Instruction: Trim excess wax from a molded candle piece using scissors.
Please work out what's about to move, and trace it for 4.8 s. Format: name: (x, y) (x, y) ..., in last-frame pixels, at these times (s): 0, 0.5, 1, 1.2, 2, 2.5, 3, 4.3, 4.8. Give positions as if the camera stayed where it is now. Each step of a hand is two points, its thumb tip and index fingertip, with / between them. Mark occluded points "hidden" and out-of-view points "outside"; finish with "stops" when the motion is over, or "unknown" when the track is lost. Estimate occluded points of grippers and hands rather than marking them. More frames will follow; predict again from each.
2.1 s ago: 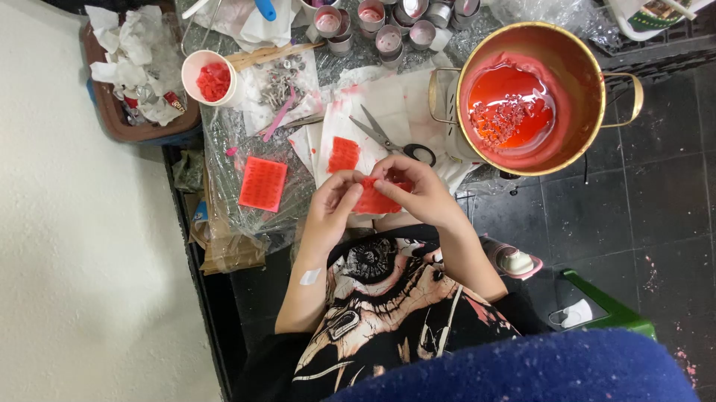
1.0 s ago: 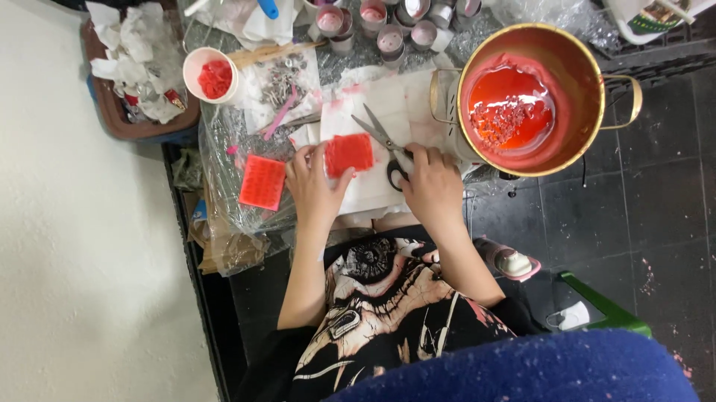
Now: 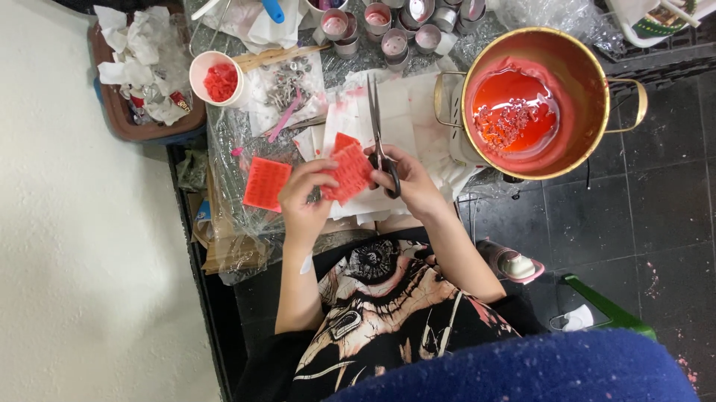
black-handled scissors: (379, 147) (394, 147) (378, 181) (377, 190) (373, 191) (373, 192) (372, 195) (384, 211) (386, 212)
large red molded wax sheet: (348, 174) (349, 168) (326, 157) (326, 155) (329, 157) (325, 157) (323, 149) (330, 149) (338, 148)
left hand: (336, 185)/(333, 184) (347, 184)/(340, 163) (334, 173)/(311, 147) (341, 170)/(313, 147) (346, 171)/(325, 151) (341, 171)/(325, 153) (333, 166)/(333, 156) (330, 174)/(311, 137) (336, 170)/(324, 138)
right hand: (371, 176)/(366, 153) (375, 175)/(380, 151) (385, 209)/(365, 191) (383, 223)/(366, 200) (381, 222)/(361, 203) (379, 227)/(364, 208) (380, 229)/(366, 212) (392, 237)/(387, 230) (395, 237)/(389, 230)

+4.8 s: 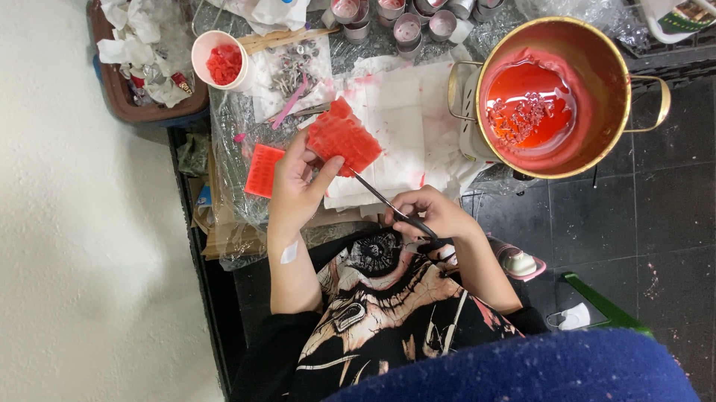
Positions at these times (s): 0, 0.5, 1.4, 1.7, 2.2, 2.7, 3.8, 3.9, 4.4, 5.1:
black-handled scissors: (389, 204) (389, 202) (396, 204) (406, 204) (403, 199) (422, 134) (400, 138) (402, 138) (413, 135) (415, 137)
large red molded wax sheet: (342, 137) (348, 135) (378, 146) (386, 151) (374, 136) (349, 144) (322, 124) stops
left hand: (340, 160)/(328, 127) (343, 156)/(323, 122) (365, 158)/(359, 138) (370, 161)/(361, 153) (363, 152)/(360, 136) (362, 157)/(348, 130) (329, 191)/(321, 180) (325, 190)/(321, 180) (335, 161)/(328, 154) (376, 140)/(377, 124)
right hand: (397, 230)/(391, 223) (394, 230)/(391, 221) (401, 229)/(398, 221) (412, 223)/(410, 220) (406, 221)/(404, 213) (384, 166)/(400, 139) (376, 163)/(388, 144) (377, 162)/(389, 144) (387, 155)/(399, 139) (391, 157)/(405, 140)

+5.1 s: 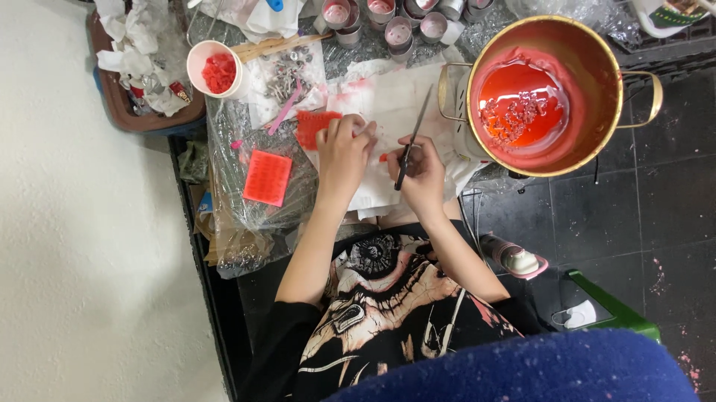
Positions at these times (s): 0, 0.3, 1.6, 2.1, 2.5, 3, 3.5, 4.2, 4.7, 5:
black-handled scissors: (412, 140) (413, 140) (413, 140) (411, 139) (392, 178) (394, 178) (398, 144) (375, 197) stops
tiny red wax piece: (384, 157) (384, 158) (385, 158) (384, 157) (380, 160) (375, 164) (369, 168) (358, 163) stops
left hand: (373, 143)/(374, 128) (373, 136)/(372, 136) (375, 142)/(371, 139) (377, 163)/(378, 153) (479, 112)/(472, 111) (476, 121)/(487, 113) (366, 175)/(368, 156) (356, 171)/(352, 155) stops
right hand: (388, 160)/(402, 143) (390, 160)/(402, 143) (390, 159)/(403, 142) (389, 158)/(403, 141) (389, 165)/(396, 148) (390, 166)/(397, 156) (373, 172)/(383, 147) (378, 231)/(363, 213) (377, 233)/(367, 216) (377, 238)/(367, 217)

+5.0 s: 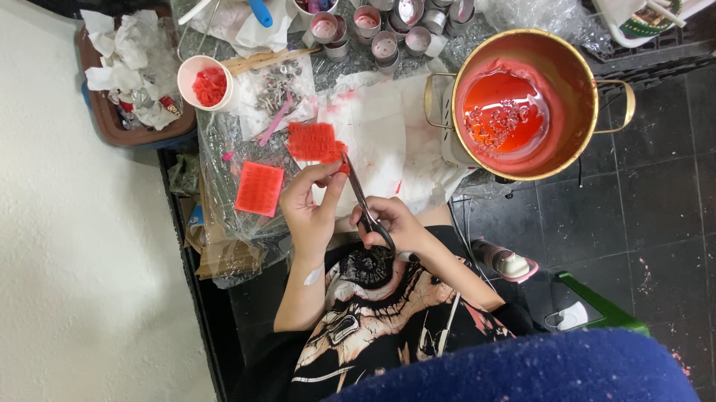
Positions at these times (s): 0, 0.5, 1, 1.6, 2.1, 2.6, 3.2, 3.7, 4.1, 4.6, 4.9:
black-handled scissors: (364, 204) (381, 206) (485, 197) (494, 193) (495, 187) (503, 186) (499, 187) stops
tiny red wax piece: (343, 169) (366, 165) (493, 146) (524, 132) (526, 130) (515, 122) (521, 127) (518, 122) (520, 123) (514, 119) (512, 117)
left hand: (343, 176)/(338, 165) (362, 174)/(359, 163) (491, 154)/(493, 141) (515, 137)/(521, 124) (517, 137)/(522, 126) (507, 128)/(513, 114) (512, 131)/(514, 125) (512, 128)/(517, 120) (512, 127)/(519, 121) (509, 125)/(515, 118) (508, 122)/(516, 103)
right hand: (367, 243)/(357, 223) (379, 244)/(372, 223) (474, 227)/(462, 211) (485, 227)/(465, 204) (478, 217)/(467, 204) (504, 222)/(472, 201) (487, 219)/(471, 203) (490, 225)/(475, 205) (482, 224)/(469, 207) (491, 222)/(475, 202) (488, 225)/(471, 205)

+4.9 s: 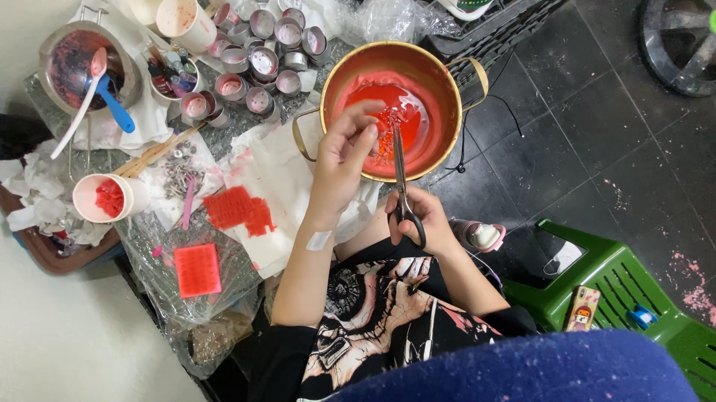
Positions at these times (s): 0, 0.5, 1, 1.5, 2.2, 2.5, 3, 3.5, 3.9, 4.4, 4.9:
black-handled scissors: (402, 188) (401, 188) (401, 193) (401, 194) (418, 182) (423, 179) (422, 174) (415, 168) (338, 230) (300, 200) (304, 199)
large red molded wax sheet: (227, 208) (227, 208) (227, 208) (227, 208) (227, 208) (227, 208) (227, 208) (227, 208) (212, 210) (208, 216) (175, 252)
smaller red molded wax sheet: (258, 217) (258, 217) (258, 217) (258, 217) (258, 217) (258, 217) (258, 217) (253, 218) (236, 206) (221, 228) (205, 250)
tiny red wax piece: (376, 123) (386, 130) (386, 132) (385, 133) (361, 129) (271, 154) hidden hidden hidden hidden hidden
left hand: (374, 130)/(374, 109) (379, 139)/(383, 128) (379, 141)/(380, 133) (378, 139)/(381, 135) (360, 134)/(353, 129) (268, 162)/(261, 152) (138, 201)/(124, 192) (280, 229)/(251, 194) (248, 216)/(239, 197) (221, 224)/(210, 209) (225, 258)/(207, 241)
right hand: (402, 228)/(390, 209) (405, 228)/(391, 209) (398, 236)/(391, 214) (398, 233)/(391, 215) (463, 199)/(406, 208) (472, 187)/(410, 202) (463, 175)/(405, 193) (457, 169)/(398, 188) (326, 250)/(326, 221) (295, 231)/(305, 198) (296, 227)/(307, 197)

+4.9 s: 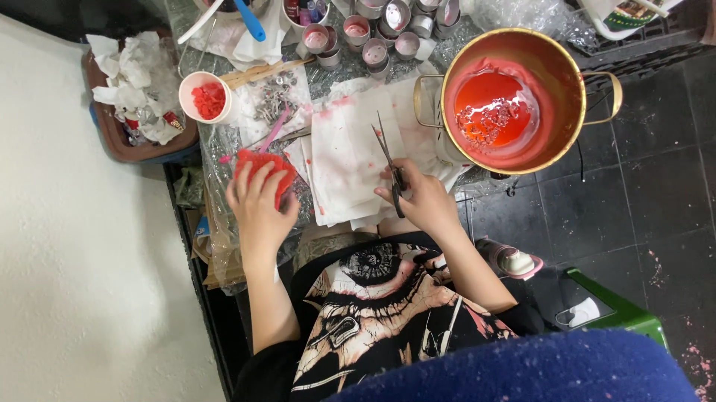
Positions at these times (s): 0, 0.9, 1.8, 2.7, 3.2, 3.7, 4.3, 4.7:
black-handled scissors: (392, 168) (405, 175) (401, 188) (411, 175) (461, 171) (307, 107) (329, 108) (329, 108)
stained white paper towel: (352, 156) (369, 154) (375, 161) (379, 166) (382, 162) (381, 139) (372, 156) (379, 156)
left hand: (291, 195)/(282, 173) (383, 186)/(364, 132) (377, 167)/(377, 155) (371, 165)/(368, 159) (368, 167)/(362, 159) (375, 183)/(369, 157) (358, 161)/(354, 153) (359, 165)/(359, 158)
right hand: (375, 192)/(393, 168) (387, 197)/(398, 171) (391, 201)/(402, 183) (402, 198)/(420, 166) (457, 195)/(475, 163) (335, 115)/(336, 99) (393, 165)/(395, 154) (390, 187)/(403, 160)

